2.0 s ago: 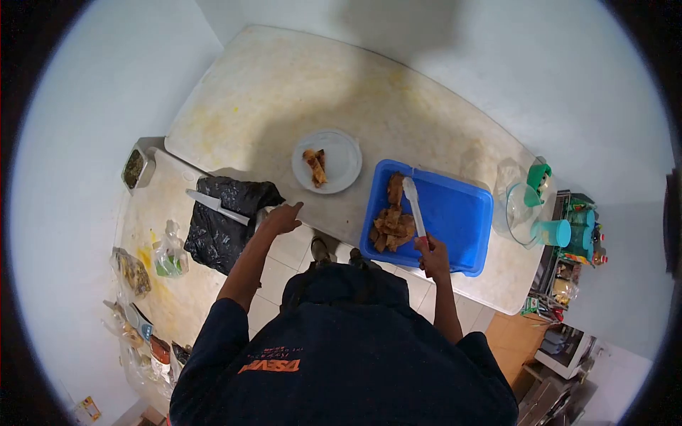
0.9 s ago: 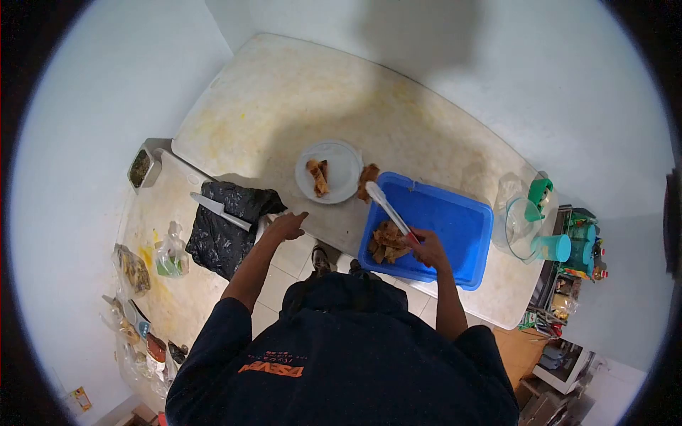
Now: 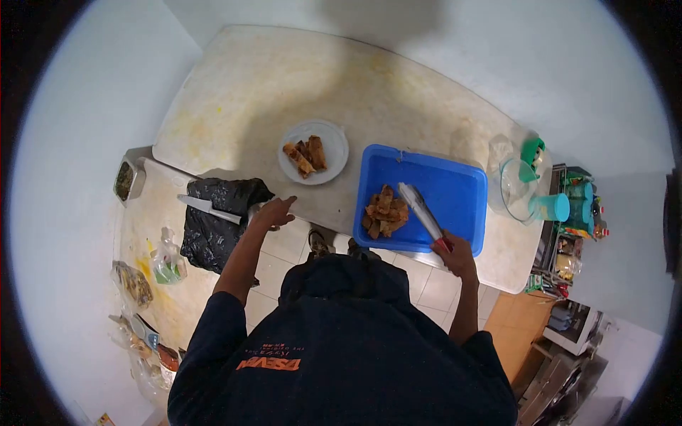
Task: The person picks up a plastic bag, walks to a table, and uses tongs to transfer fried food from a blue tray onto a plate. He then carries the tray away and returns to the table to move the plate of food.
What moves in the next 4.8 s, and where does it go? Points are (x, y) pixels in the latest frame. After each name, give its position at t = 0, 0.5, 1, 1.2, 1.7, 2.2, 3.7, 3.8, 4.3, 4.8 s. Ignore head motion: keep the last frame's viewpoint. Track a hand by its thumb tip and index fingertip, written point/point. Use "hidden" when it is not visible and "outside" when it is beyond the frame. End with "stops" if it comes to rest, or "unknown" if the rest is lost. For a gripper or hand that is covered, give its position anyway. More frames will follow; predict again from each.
metal tongs with red handles: (425, 217) (409, 221) (407, 215) (401, 206) (338, 167) (423, 211) (423, 223) (427, 220) (376, 175) (363, 164)
brown fried food piece: hidden (383, 198) (379, 188) (372, 176) (309, 151) stops
brown fried food piece: hidden hidden hidden hidden hidden hidden (389, 205) (390, 192) (341, 141) (327, 138)
right hand: (434, 244)/(440, 233) (415, 241)/(418, 248) (413, 236)/(414, 240) (407, 230)/(407, 233) (346, 193)/(353, 183) (430, 240)/(434, 229) (451, 246)/(447, 228) (452, 245)/(452, 227) (393, 196)/(393, 183) (379, 180)/(383, 182)

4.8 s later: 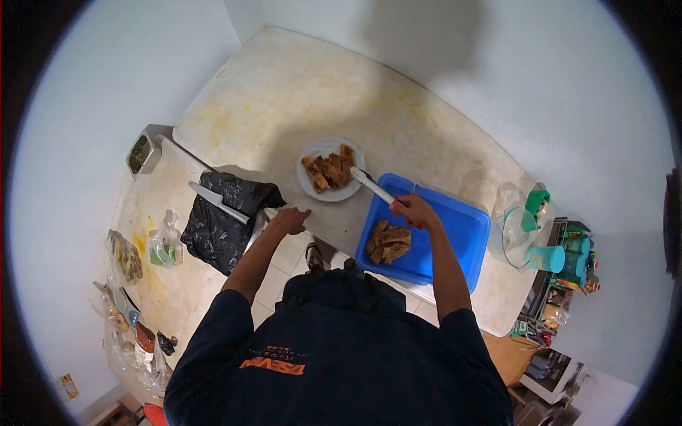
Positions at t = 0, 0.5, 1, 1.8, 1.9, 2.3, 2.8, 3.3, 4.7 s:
metal tongs with red handles: (378, 191) (438, 254) (424, 251) (431, 236) (431, 234) (372, 194) (412, 212) (437, 279) (393, 179)
golden fried food strip: hidden hidden (396, 236) (398, 205) (397, 199) (337, 158) (341, 162) stops
clump of fried food pieces: hidden hidden hidden (395, 248) (395, 248) (395, 248) (395, 248) (395, 248) (361, 165)
right hand: (391, 208)/(394, 211) (450, 281)/(457, 258) (452, 267)/(444, 252) (447, 262)/(448, 244) (443, 259)/(446, 243) (386, 218)/(383, 210) (421, 235)/(421, 232) (452, 295)/(451, 302) (415, 196)/(414, 198)

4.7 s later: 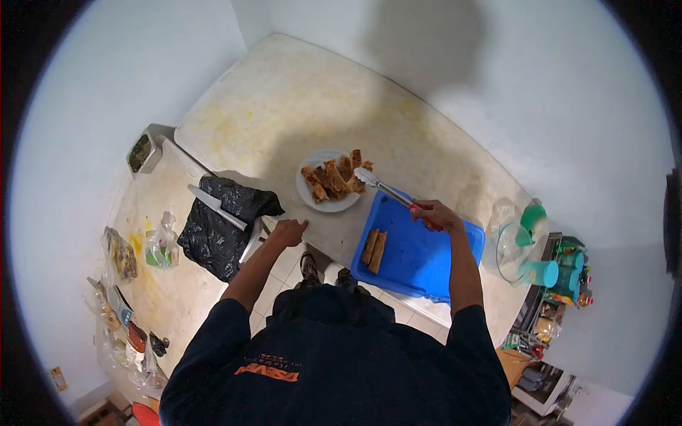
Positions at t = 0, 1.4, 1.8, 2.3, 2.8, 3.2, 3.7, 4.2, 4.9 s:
metal tongs with red handles: (391, 193) (414, 247) (399, 265) (420, 248) (370, 193) (348, 174) (374, 175) (434, 257) (419, 235)
clump of fried food pieces: (360, 178) (336, 175) (336, 175) (336, 175) hidden hidden hidden hidden hidden
pair of long fried rolls: (374, 249) (374, 249) (374, 249) (400, 230) (346, 181) (326, 178) stops
left hand: (298, 239)/(305, 222) (297, 237)/(305, 221) (298, 236)/(306, 221) (297, 237)/(305, 221) (299, 240)/(306, 222) (296, 236)/(305, 223) (298, 237)/(306, 222) (318, 238)/(313, 233) (341, 220)/(338, 221)
right hand: (412, 211)/(411, 212) (433, 263)/(430, 264) (414, 283)/(412, 288) (436, 270)/(432, 277) (394, 209)/(394, 216) (368, 183)/(370, 183) (389, 195)/(393, 187) (425, 283)/(439, 280) (414, 260)/(423, 257)

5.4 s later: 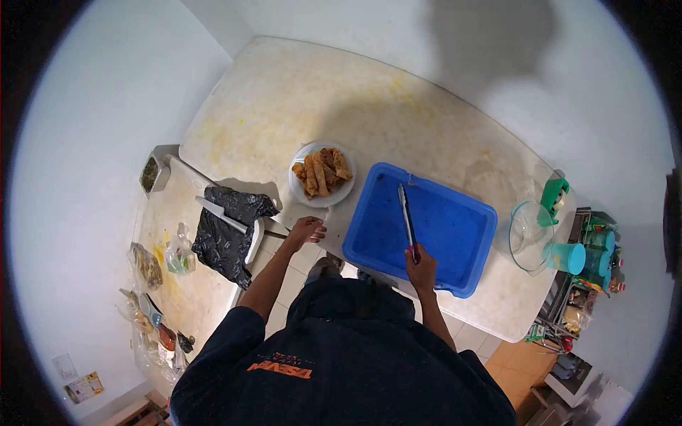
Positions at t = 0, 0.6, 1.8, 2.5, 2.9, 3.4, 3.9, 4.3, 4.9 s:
metal tongs with red handles: (408, 222) (415, 248) (460, 374) (517, 418) (540, 422) (564, 420) (592, 392) (606, 373) (610, 362)
blue plastic tray: (420, 229) (422, 232) (445, 330) (513, 395) (539, 408) (569, 403) (604, 367) (612, 343) (611, 329)
left hand: (321, 221)/(323, 223) (360, 231)/(357, 219) (389, 313)/(400, 305) (506, 374)/(509, 372) (536, 392)/(539, 390) (562, 396)/(563, 394) (590, 370)/(591, 366) (596, 358)/(597, 353) (601, 346)/(599, 342)
right hand: (407, 251)/(413, 250) (397, 275)/(405, 277) (433, 389)/(444, 389) (502, 424)/(501, 423) outside outside/(555, 425) (584, 400)/(585, 398) (599, 382)/(600, 380) (604, 374)/(605, 371)

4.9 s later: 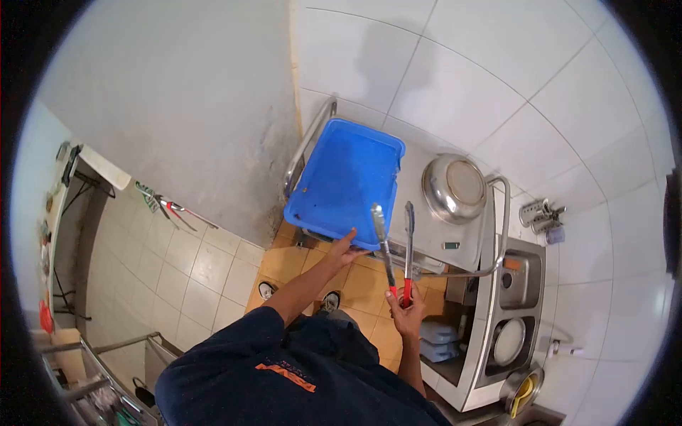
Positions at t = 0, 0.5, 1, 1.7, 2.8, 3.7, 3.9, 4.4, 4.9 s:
metal tongs with red handles: (396, 257) (297, 277) (152, 239) (136, 200) (120, 177) hidden hidden hidden hidden
left hand: (357, 230)/(356, 229) (282, 253)/(287, 254) (169, 274)/(174, 273) (119, 250)/(125, 249) (89, 190)/(94, 191) (82, 154)/(85, 156) (78, 159)/(81, 160) (66, 174)/(68, 175) (65, 178)/(67, 181)
right hand: (389, 294)/(399, 288) (316, 294)/(323, 268) (169, 254)/(168, 233) (139, 202)/(143, 193) (119, 184)/(121, 175) (117, 127)/(118, 133) (108, 134)/(109, 140) (82, 151)/(84, 151) (67, 166)/(68, 163)

